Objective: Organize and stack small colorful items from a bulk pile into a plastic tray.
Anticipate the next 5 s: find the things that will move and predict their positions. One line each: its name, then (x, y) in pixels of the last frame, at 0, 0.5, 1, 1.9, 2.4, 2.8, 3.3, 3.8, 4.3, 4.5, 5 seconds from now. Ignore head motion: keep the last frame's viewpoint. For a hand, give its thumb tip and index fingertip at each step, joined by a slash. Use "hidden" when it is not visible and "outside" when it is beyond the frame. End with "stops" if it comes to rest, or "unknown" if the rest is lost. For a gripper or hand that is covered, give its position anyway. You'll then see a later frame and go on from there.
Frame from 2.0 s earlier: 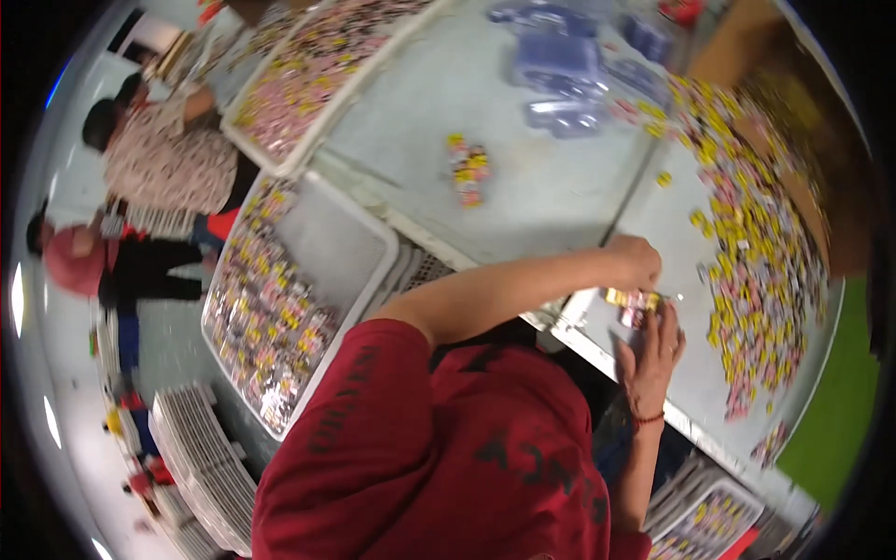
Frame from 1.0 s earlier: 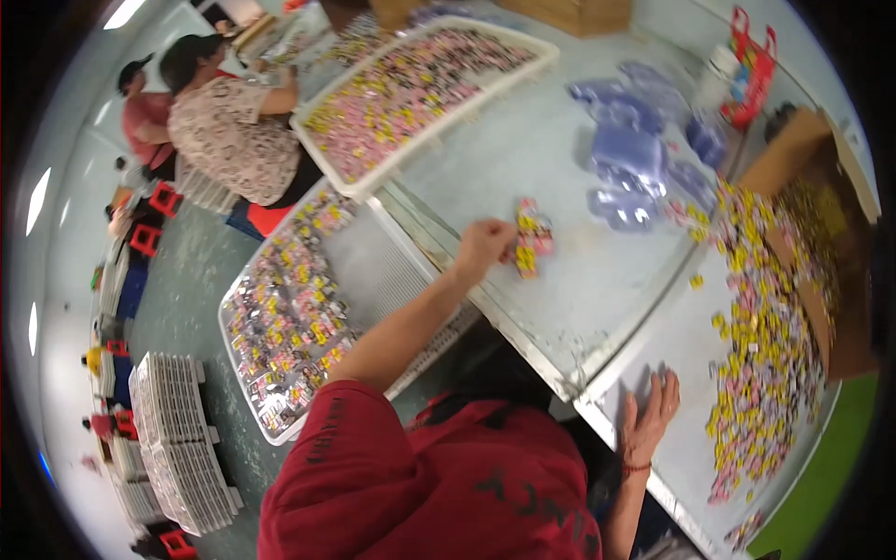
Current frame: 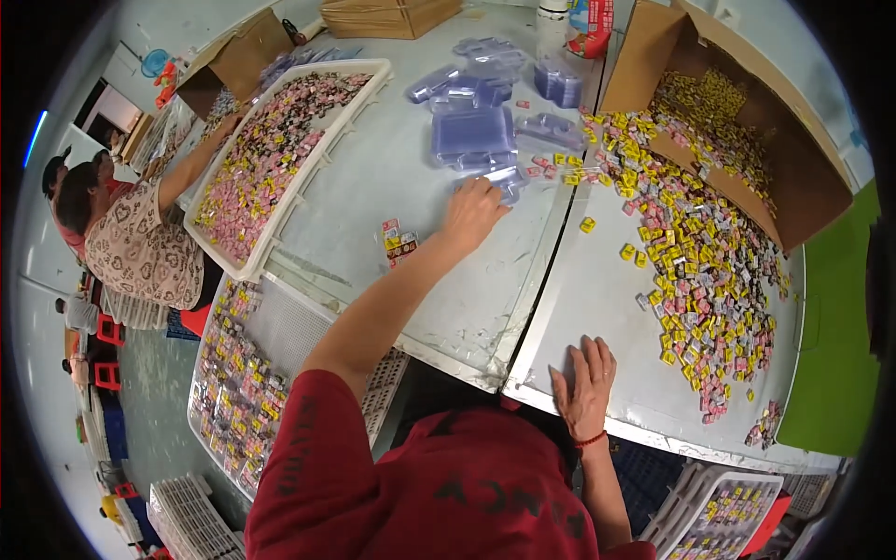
clear plastic blister tray: hidden hidden hidden (485, 193) (477, 168) (534, 232) (568, 346) (570, 365) (594, 352) (595, 369) (594, 363)
left hand: (500, 209)/(495, 202) (507, 207)/(505, 204) (512, 195)/(509, 193) (513, 178)/(498, 186) (509, 161)/(497, 166) (557, 214)/(550, 206) (571, 370)/(579, 347) (572, 366)/(578, 342) (568, 328)/(575, 308) (574, 343)/(580, 327) (623, 278)/(638, 257)
right hand: (559, 372)/(574, 349) (563, 372)/(578, 351) (564, 366)/(578, 345) (566, 365)/(580, 343) (563, 366)/(577, 346) (561, 368)/(575, 348) (600, 354)/(614, 334) (588, 367)/(597, 350) (630, 373)/(638, 352) (635, 363)/(647, 341) (648, 325)/(657, 302)

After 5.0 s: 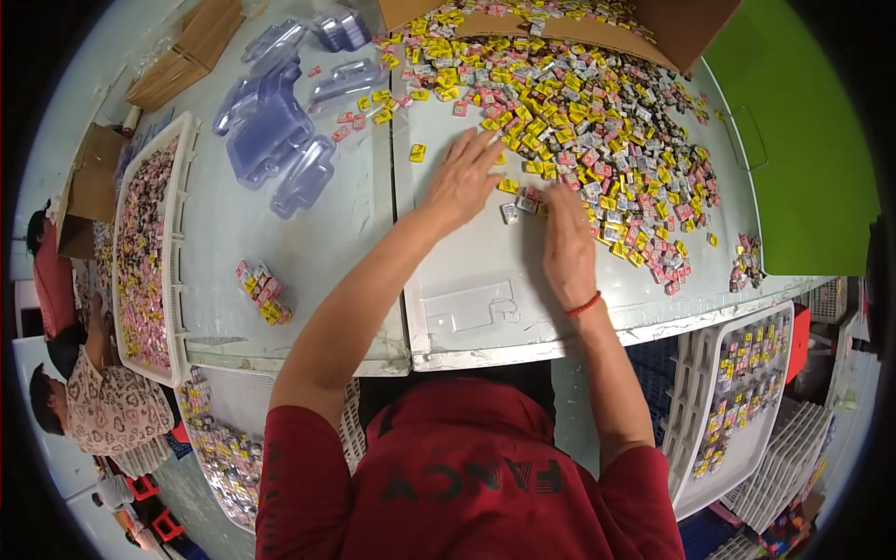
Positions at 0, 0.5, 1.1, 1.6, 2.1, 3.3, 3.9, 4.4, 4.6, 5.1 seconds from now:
small yellow packet: hidden (462, 210) (466, 208) (484, 202) (483, 202) (479, 219) (467, 217) (457, 216) hidden hidden
small yellow packet: hidden hidden hidden hidden (491, 202) (490, 217) (478, 214) stops
small white packet: (510, 213) (510, 213) (510, 213) (510, 213) (510, 213) (510, 213) (510, 213) (510, 213) (485, 212) (494, 216)
left hand: (497, 180)/(504, 150) (470, 225)/(480, 194) (467, 221)/(466, 201) (489, 211)/(491, 182) (483, 213)/(486, 189) (477, 236)/(488, 205) (430, 225)/(440, 202) (474, 236)/(471, 192) (492, 239)/(494, 198) (497, 233)/(502, 203)
right hand: (549, 217)/(545, 188) (568, 221)/(563, 200) (536, 235)/(541, 216) (534, 208)/(527, 190) (535, 205)/(539, 192) (505, 218)/(506, 204) (460, 213)/(466, 208) (559, 215)/(556, 192) (562, 213)/(559, 193) (534, 203)/(540, 198)

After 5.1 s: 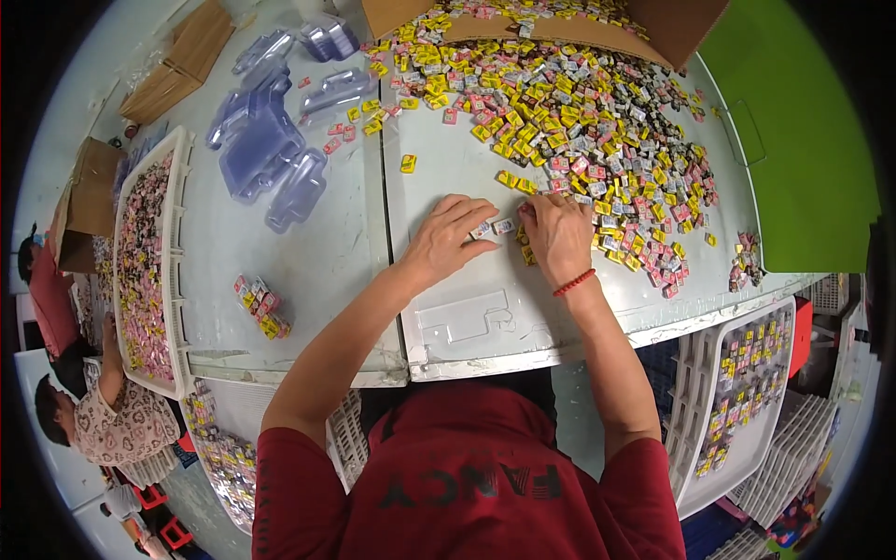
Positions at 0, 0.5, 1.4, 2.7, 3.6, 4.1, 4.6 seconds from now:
small white packet: (504, 225) (504, 225) (504, 225) (504, 225) (504, 225) (495, 224) (486, 223)
small dark packet: hidden hidden hidden hidden (513, 226) (524, 241) hidden
left hand: (489, 243)/(492, 213) (467, 207)/(465, 191) (498, 110)/(499, 101) (435, 241)/(432, 211) (455, 248)/(457, 203) (497, 235)/(501, 210) (485, 246)/(484, 208)
right hand: (526, 210)/(532, 205) (512, 169)/(516, 158) (539, 202)/(540, 188) (517, 226)/(530, 213) (512, 240)/(517, 208) (519, 248)/(531, 226) (512, 208)/(516, 198)

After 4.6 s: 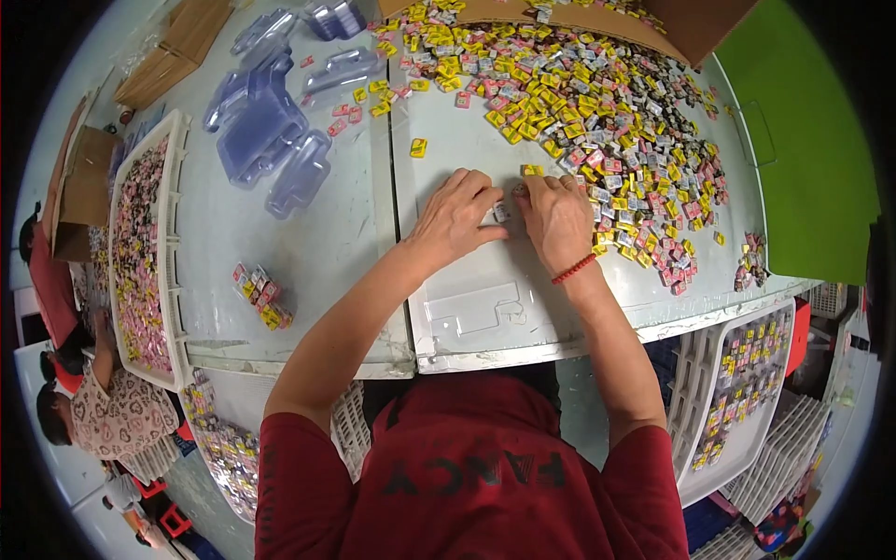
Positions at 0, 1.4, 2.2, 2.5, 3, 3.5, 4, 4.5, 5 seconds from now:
small yellow packet: hidden (468, 209) (462, 304) (463, 314) (464, 313) (461, 310) hidden hidden hidden
small white packet: hidden (479, 209) (475, 302) (472, 314) (473, 312) (474, 309) hidden hidden hidden
small white packet: (501, 213) hidden hidden hidden hidden hidden (478, 281) stops
left hand: (497, 235)/(497, 196) (456, 233)/(460, 196) (461, 316)/(460, 299) (466, 336)/(462, 308) (464, 333)/(464, 306) (464, 331)/(463, 305) (482, 331)/(476, 278) (485, 304)/(491, 272) (486, 318)/(479, 249)
right hand: (525, 197)/(530, 187) (502, 225)/(492, 195) (503, 303)/(487, 281) (496, 322)/(485, 295) (489, 317)/(477, 299) (493, 316)/(487, 303) (506, 312)/(506, 289) (507, 314)/(510, 291) (549, 258)/(545, 233)

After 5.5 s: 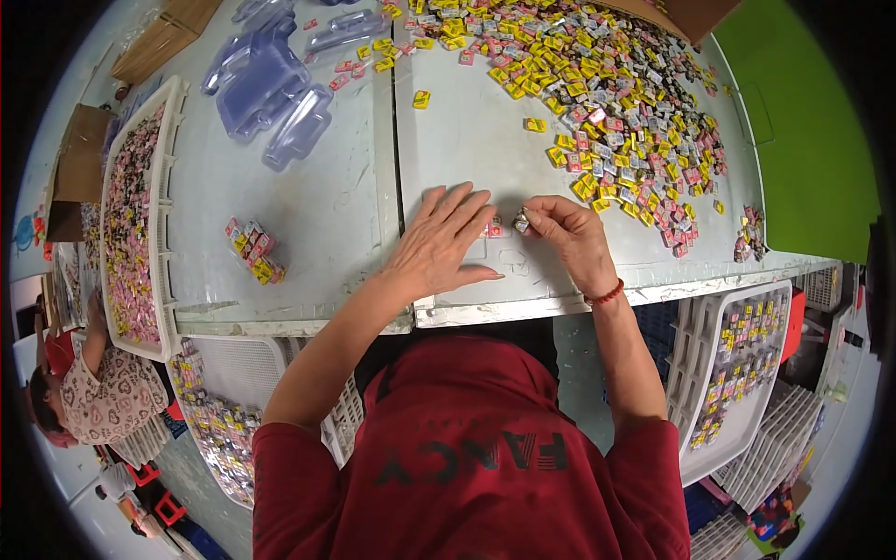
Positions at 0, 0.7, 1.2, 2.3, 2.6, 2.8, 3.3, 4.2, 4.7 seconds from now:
small pink packet: hidden hidden hidden (543, 184) (543, 185) (537, 183) (533, 164) (483, 159) (473, 252)
small white packet: hidden hidden hidden hidden hidden hidden hidden (553, 210) (487, 249)
left hand: (490, 273)/(490, 209) (490, 273)/(490, 209) (490, 192)/(493, 154) (530, 197)/(541, 173) (537, 196)/(544, 178) (535, 193)/(538, 177) (531, 172)/(529, 160) (482, 169)/(481, 156) (470, 265)/(470, 253)
right hand: (529, 217)/(522, 209) (510, 225)/(513, 217) (568, 190)/(571, 173) (586, 150)/(579, 136) (606, 155)/(603, 141) (642, 179)/(645, 168) (610, 156)/(604, 140) (557, 219)/(556, 192) (502, 260)/(493, 239)

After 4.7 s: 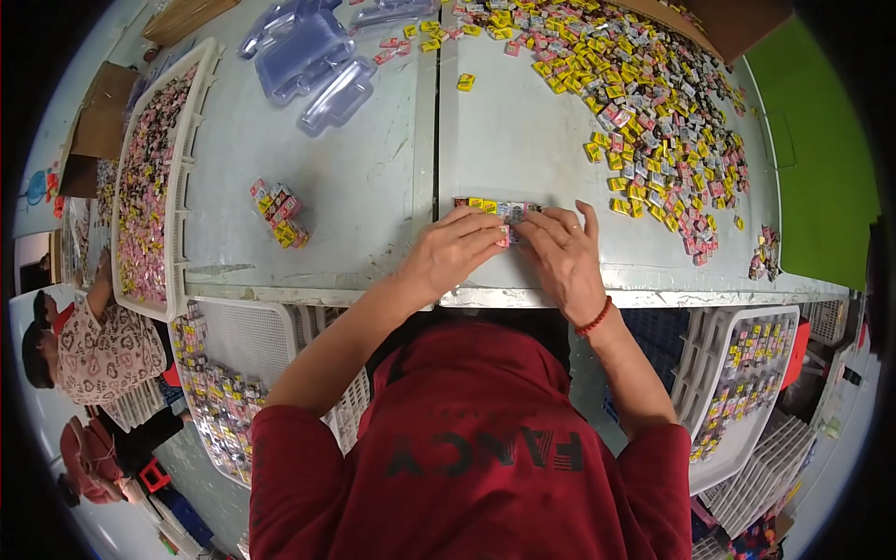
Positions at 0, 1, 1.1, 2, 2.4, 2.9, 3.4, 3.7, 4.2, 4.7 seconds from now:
clear plastic blister tray: (500, 218) (500, 218) (500, 218) (506, 215) (507, 213) (507, 215) (510, 215) (511, 216) (505, 213) (520, 221)
small yellow packet: hidden (492, 227) (492, 228) hidden hidden hidden hidden hidden (493, 223) (511, 237)
small pink packet: (503, 235) (502, 231) (502, 232) hidden hidden hidden hidden hidden (506, 226) (524, 233)
small white packet: (515, 235) hidden hidden hidden hidden hidden (520, 228) (520, 230) (520, 228) (538, 230)
left hand: (498, 248)/(499, 236) (486, 247)/(489, 235) (486, 248)/(487, 237) (505, 256)/(506, 203) (506, 253)/(509, 201) (506, 254)/(509, 202) (508, 251)/(509, 200) (507, 252)/(507, 200) (480, 221)/(466, 174) (504, 198)/(496, 197)

